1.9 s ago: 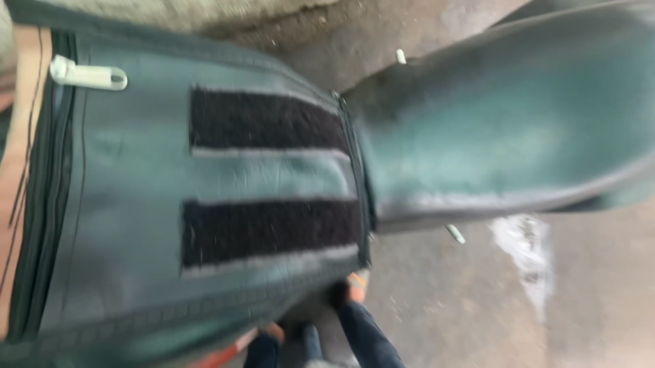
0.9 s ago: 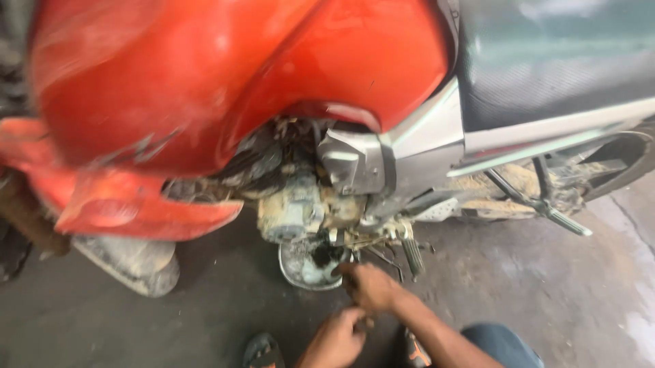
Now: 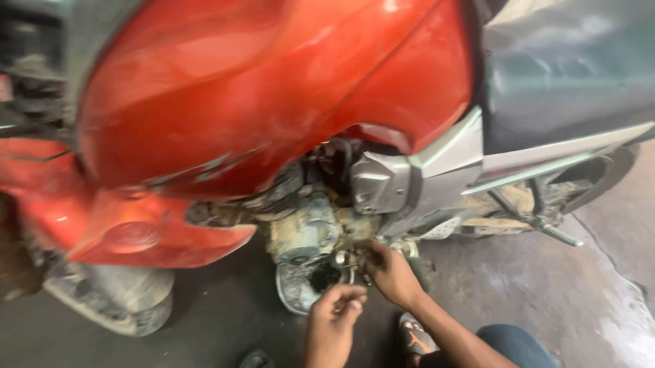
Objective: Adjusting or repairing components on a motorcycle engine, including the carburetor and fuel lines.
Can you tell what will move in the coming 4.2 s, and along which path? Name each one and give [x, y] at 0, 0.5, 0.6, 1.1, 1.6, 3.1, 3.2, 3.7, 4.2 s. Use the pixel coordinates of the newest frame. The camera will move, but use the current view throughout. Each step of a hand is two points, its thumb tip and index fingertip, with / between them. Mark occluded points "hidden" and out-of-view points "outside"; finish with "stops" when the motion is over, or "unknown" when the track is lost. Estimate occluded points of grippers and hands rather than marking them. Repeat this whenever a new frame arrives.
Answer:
silver side cover panel: [455, 176] [438, 189] [441, 194] [446, 189] [443, 190] [444, 188] [446, 185] [452, 184] [446, 201]
left hand: [357, 303]/[362, 293] [344, 322]/[344, 310] [343, 310]/[342, 296] [356, 230]/[327, 196] [356, 237]/[339, 210] [358, 215]/[359, 216] [358, 216]/[359, 217] [375, 232]/[375, 230] [366, 247]/[365, 243]
right hand: [362, 264]/[357, 246] [462, 216]/[459, 213] [477, 213]/[462, 211] [480, 203]/[455, 210] [475, 206]/[455, 211] [466, 202]/[440, 206] [465, 202]/[439, 208] [467, 205]/[439, 206] [469, 217]/[447, 219]

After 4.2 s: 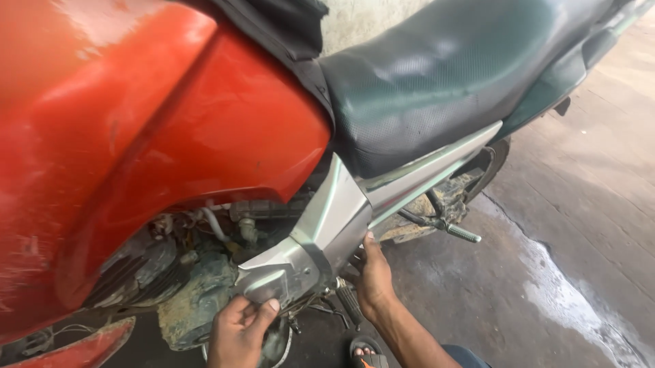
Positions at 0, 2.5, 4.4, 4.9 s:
silver side cover panel: [348, 220] [375, 274] outside outside
right hand: [371, 233]/[356, 236] [441, 231]/[422, 230] unknown

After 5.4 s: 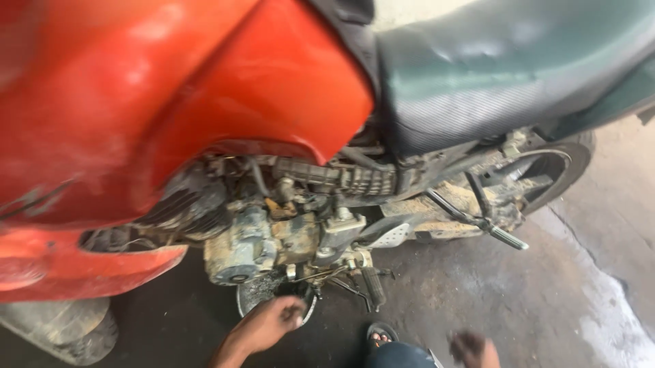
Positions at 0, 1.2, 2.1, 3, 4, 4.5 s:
left hand: [302, 321]/[303, 309] [227, 194]/[243, 195] [222, 154]/[225, 179] [200, 168]/[224, 169] [210, 157]/[234, 172] [218, 155]/[217, 162]
right hand: [449, 319]/[451, 323] [268, 215]/[278, 179] [265, 208]/[259, 200] [262, 218]/[258, 203] [264, 224]/[258, 209] [262, 226]/[256, 211]

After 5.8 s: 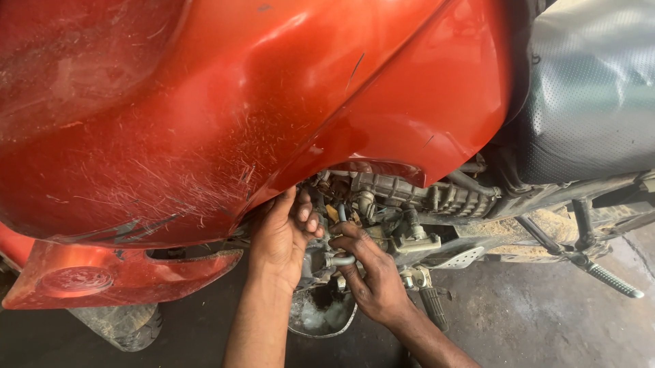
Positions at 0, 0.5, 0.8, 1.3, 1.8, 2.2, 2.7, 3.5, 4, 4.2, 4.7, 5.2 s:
left hand: [288, 181]/[303, 196] [305, 182]/[306, 201] [282, 184]/[321, 186] [279, 187]/[321, 187] [323, 186]/[296, 205] [293, 181]/[315, 199] [288, 183]/[303, 194] [328, 245]/[325, 256] unknown
right hand: [339, 263]/[335, 245] [338, 263]/[334, 246] [337, 264]/[334, 245] [342, 265]/[337, 243] [341, 263]/[336, 247] [341, 265]/[335, 246] [343, 267]/[335, 248] [349, 271]/[342, 248] [359, 283]/[352, 259] [359, 292]/[348, 263] [349, 282]/[337, 259] [354, 291]/[341, 265]

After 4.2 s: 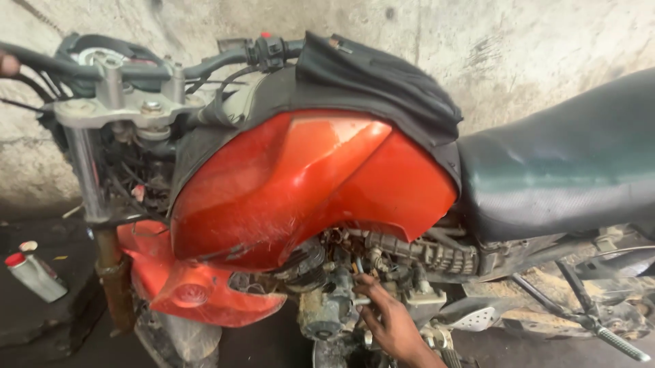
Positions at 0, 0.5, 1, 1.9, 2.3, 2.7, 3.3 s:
motorcycle handlebar with black grips: [142, 75] [126, 64] [135, 65] [137, 72] [119, 47] [88, 52] [62, 62]
right hand: [362, 306]/[355, 286] [357, 301]/[348, 285] [359, 306]/[350, 287] [361, 310]/[352, 290] [376, 298]/[362, 270] [277, 162]/[283, 109] [238, 146]/[268, 116]

